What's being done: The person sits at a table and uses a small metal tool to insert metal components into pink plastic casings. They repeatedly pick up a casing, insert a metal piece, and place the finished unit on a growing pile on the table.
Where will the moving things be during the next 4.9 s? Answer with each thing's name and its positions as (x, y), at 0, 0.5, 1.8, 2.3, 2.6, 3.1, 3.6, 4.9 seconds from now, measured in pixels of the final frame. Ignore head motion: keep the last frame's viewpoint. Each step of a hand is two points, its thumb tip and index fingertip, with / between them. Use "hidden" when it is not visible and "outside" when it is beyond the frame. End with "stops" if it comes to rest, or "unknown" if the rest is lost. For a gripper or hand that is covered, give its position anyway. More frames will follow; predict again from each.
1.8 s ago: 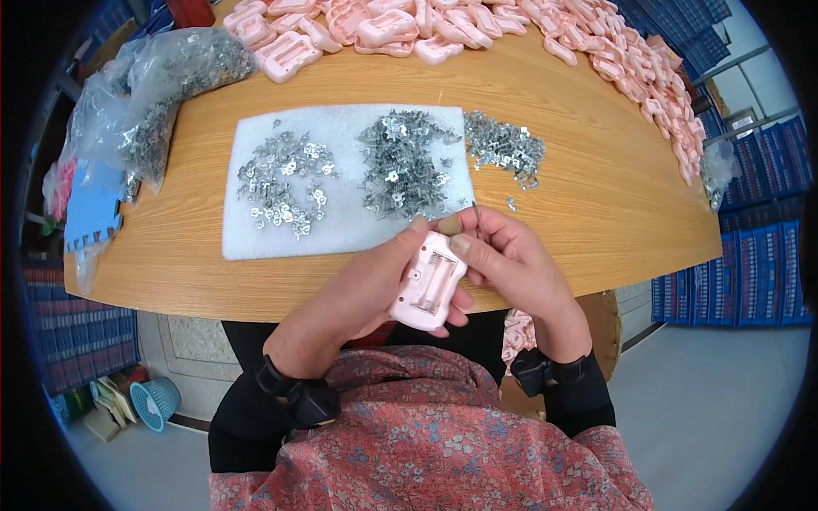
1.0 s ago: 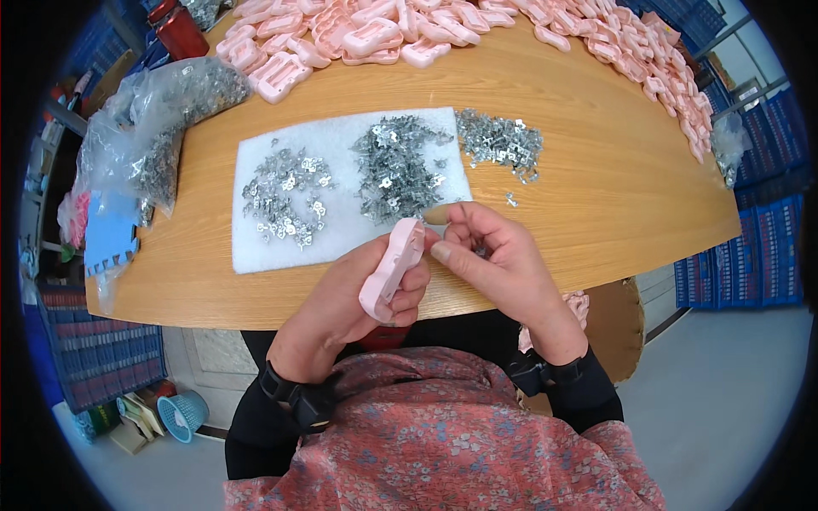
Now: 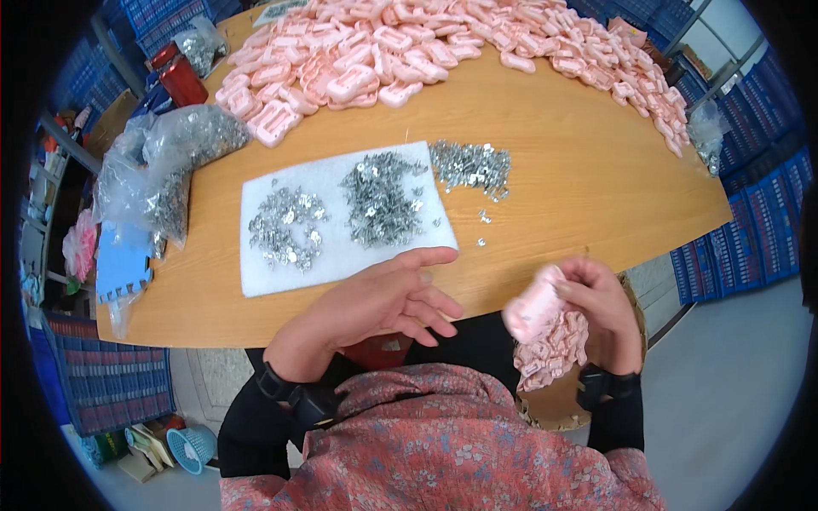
pink plastic casing: hidden hidden (363, 279) (386, 260) (384, 258) (392, 275) (397, 284) (371, 275)
small pointed metal tool: (587, 257) (614, 300) (503, 215) (461, 258) (457, 243) (460, 246) hidden (452, 266)
small metal contact: (484, 216) (484, 216) (477, 213) (415, 259) (418, 259) (412, 247) (389, 257) hidden
left hand: (427, 277)/(449, 264) (339, 99)/(328, 90) (376, 283)/(385, 240) (416, 266)/(417, 232) (416, 267)/(412, 230) (379, 240)/(415, 238) (371, 239)/(420, 253) (373, 254)/(403, 247)
right hand: (557, 285)/(551, 277) (604, 287)/(602, 293) (485, 219)/(491, 214) (427, 263)/(435, 248) (434, 262)/(450, 262) (427, 255)/(430, 249) (411, 263)/(409, 251) (420, 260)/(416, 245)

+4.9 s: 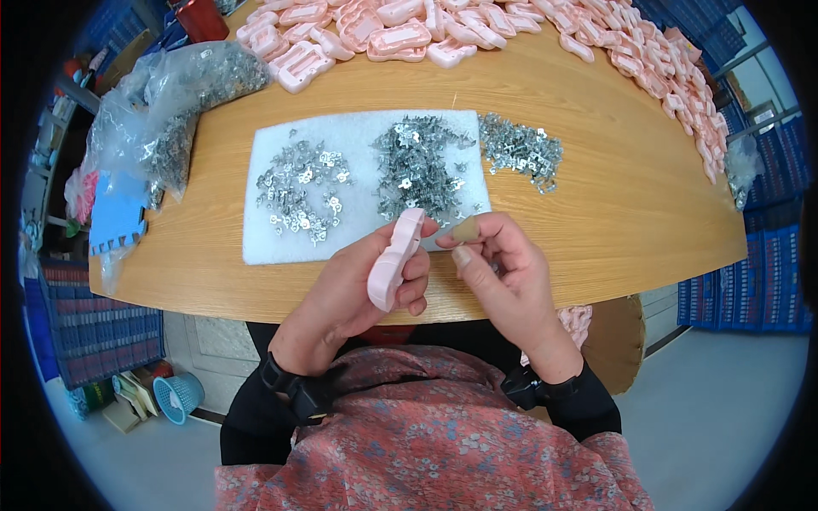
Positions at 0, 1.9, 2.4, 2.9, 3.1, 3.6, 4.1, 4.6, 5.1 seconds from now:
pink plastic casing: (396, 259) (364, 282) (394, 249) (407, 243) (386, 236) (385, 250) (406, 245) (418, 253) (402, 263)
small pointed metal tool: (493, 264) hidden (489, 239) (492, 238) (505, 230) (487, 266) (489, 239) (478, 242) (486, 238)
small metal spring contact: hidden (442, 222) (448, 246) (450, 255) (450, 258) (451, 248) (446, 259) (447, 276) (438, 262)
left hand: (402, 235)/(437, 230) (365, 261)/(398, 242) (422, 245)/(424, 206) (434, 246)/(433, 205) (420, 226)/(408, 185) (415, 242)/(412, 205) (439, 266)/(432, 211) (438, 276)/(444, 226) (431, 268)/(433, 222)
right hand: (458, 252)/(456, 233) (454, 227)/(454, 214) (459, 248)/(465, 230) (462, 243)/(468, 229) (477, 236)/(482, 222) (466, 265)/(466, 254) (453, 263)/(460, 241) (456, 275)/(457, 253) (446, 263)/(457, 241)

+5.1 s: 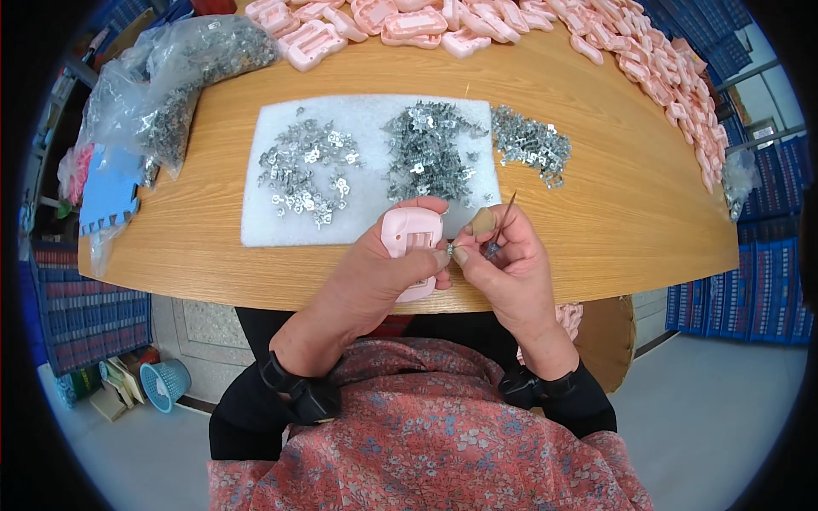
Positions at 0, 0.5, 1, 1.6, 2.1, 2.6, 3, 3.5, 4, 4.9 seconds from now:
pink plastic casing: (412, 250) (415, 258) (406, 259) (413, 259) (416, 259) (421, 263) (422, 264) (421, 271) stops
small pointed metal tool: (500, 229) (504, 224) (483, 220) (476, 227) (480, 230) (483, 232) (476, 232) (479, 232) (484, 217) (469, 247)
small metal spring contact: (450, 250) (462, 260) (428, 234) (420, 233) (419, 228) (432, 237) (433, 238) (433, 240) (434, 241) hidden
left hand: (442, 256)/(445, 210) (437, 247)/(451, 219) (377, 196)/(437, 208) (387, 197)/(443, 212) (397, 198)/(448, 220) (399, 202)/(446, 219) (405, 204)/(449, 214) (411, 207)/(454, 224) (409, 204)/(455, 218) (417, 207)/(458, 221)
right hand: (458, 251)/(470, 230) (468, 256)/(477, 231) (443, 236)/(453, 216) (437, 235)/(447, 217) (435, 235)/(436, 218) (445, 231)/(449, 214) (439, 238)/(443, 228) (435, 237)/(446, 232) (442, 238)/(451, 226) (441, 247)/(445, 226)

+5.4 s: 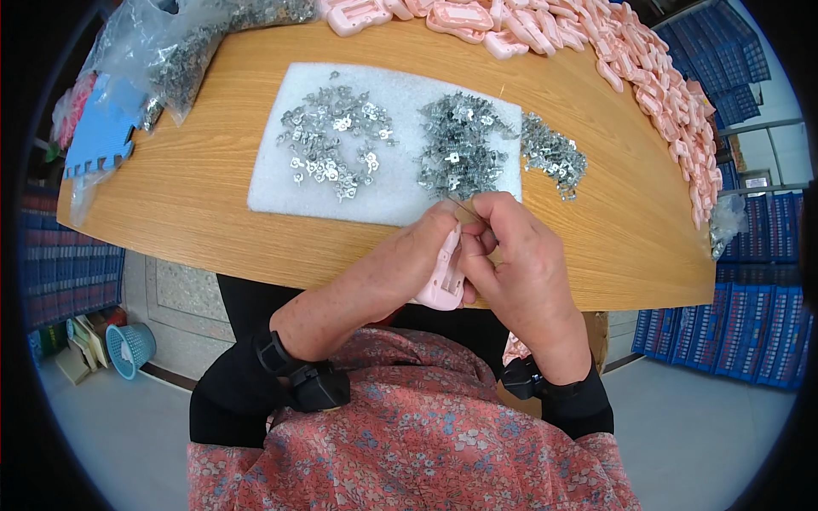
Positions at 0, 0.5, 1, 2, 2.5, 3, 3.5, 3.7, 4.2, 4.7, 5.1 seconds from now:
pink plastic casing: (444, 266) (442, 266) (443, 264) (446, 267) (449, 266) (443, 268) (445, 263) (445, 266) (460, 269) (425, 247) (415, 248)
small pointed metal tool: (498, 239) (499, 233) (499, 237) (498, 230) (510, 216) (501, 228) (505, 232) (504, 228) (503, 219) (525, 228) (499, 225)
left hand: (452, 202)/(486, 242) (446, 197)/(484, 228) (445, 198)/(483, 228) (448, 202)/(486, 229) (447, 200)/(486, 243) (445, 196)/(482, 237) (443, 194)/(483, 221) (451, 204)/(489, 234) (457, 250)/(470, 228) (439, 215)/(473, 231) (419, 207)/(459, 233)
right hand: (466, 236)/(474, 216) (468, 232)/(465, 215) (465, 234)/(463, 217) (475, 243)/(478, 219) (471, 219)/(478, 196) (464, 233)/(472, 218) (475, 237)/(482, 211) (469, 234)/(471, 216) (483, 234)/(483, 216) (494, 231)/(495, 210) (466, 237)/(480, 214)

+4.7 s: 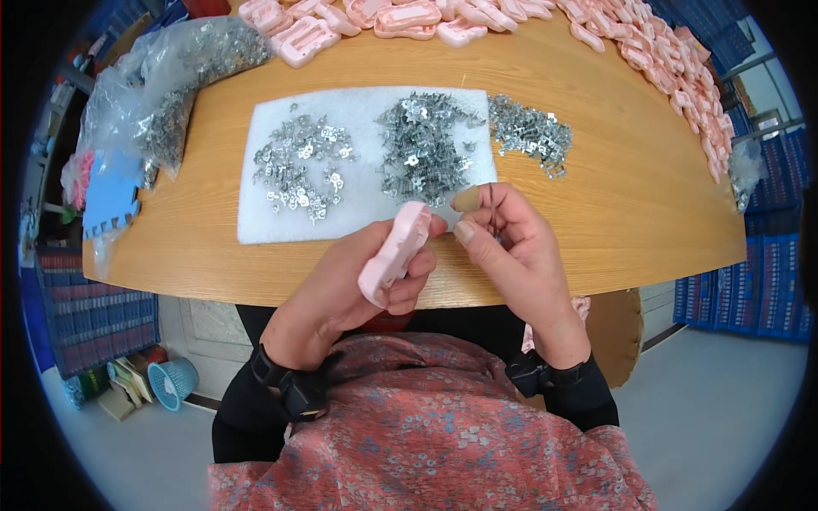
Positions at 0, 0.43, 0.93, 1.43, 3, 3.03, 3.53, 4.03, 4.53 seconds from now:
pink plastic casing: (395, 254) (384, 257) (391, 268) (342, 238) (334, 262) (334, 263) (328, 265) (342, 263) (446, 264)
small pointed metal tool: (493, 217) (465, 219) (472, 218) (555, 209) (578, 194) (579, 201) (550, 263) (547, 311) (516, 326)
small metal contact: hidden (526, 221) (526, 221) (526, 221) (526, 221) (526, 221) (516, 236) (502, 254) (485, 276)
left hand: (403, 220)/(443, 230) (382, 216)/(426, 235) (386, 229)/(435, 243) (336, 213)/(364, 184) (307, 213)/(369, 212) (308, 216)/(369, 213) (318, 236)/(364, 222) (364, 252)/(382, 219) (483, 275)/(487, 237)
right hand: (459, 227)/(460, 204) (431, 237)/(444, 212) (440, 238)/(440, 224) (529, 204)/(533, 190) (554, 193)/(561, 183) (555, 200)/(561, 189) (536, 260)/(539, 238) (525, 304)/(535, 297) (492, 286)/(500, 276)

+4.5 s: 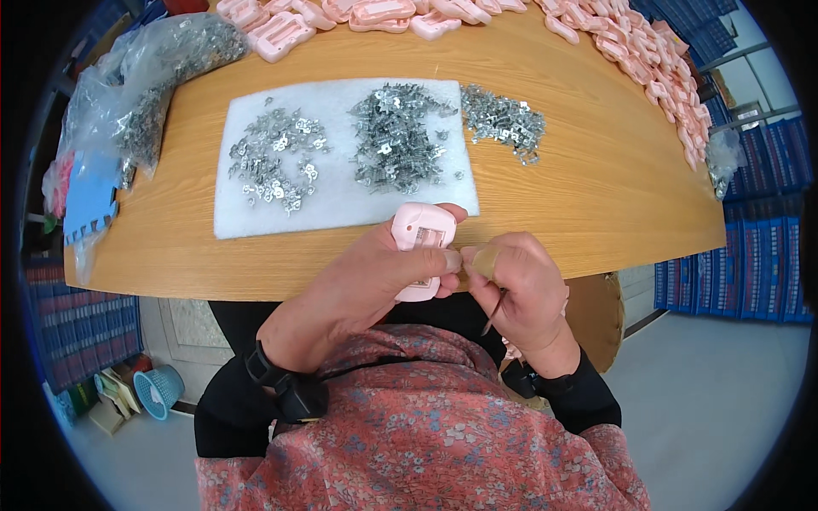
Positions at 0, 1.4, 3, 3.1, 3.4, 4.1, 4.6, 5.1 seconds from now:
pink plastic casing: (422, 250) (405, 256) (423, 269) (418, 270) (371, 251) (378, 263) (415, 279) hidden
small pointed metal tool: (495, 309) (463, 243) (468, 213) (468, 213) (463, 217) (459, 209) (493, 246) (630, 300)
small metal contact: (461, 261) (421, 229) hidden hidden hidden hidden hidden hidden
left hand: (459, 259)/(462, 223) (391, 194)/(441, 238) (424, 243)/(429, 225) (425, 242)/(428, 225) (377, 214)/(415, 220) (383, 227)/(423, 240) (407, 247)/(446, 260) (276, 210)/(295, 208)
right hand: (469, 270)/(477, 260) (438, 242)/(445, 220) (442, 235)/(441, 213) (442, 235)/(440, 212) (424, 238)/(425, 206) (426, 234)/(416, 221) (457, 257)/(450, 250) (615, 298)/(614, 294)

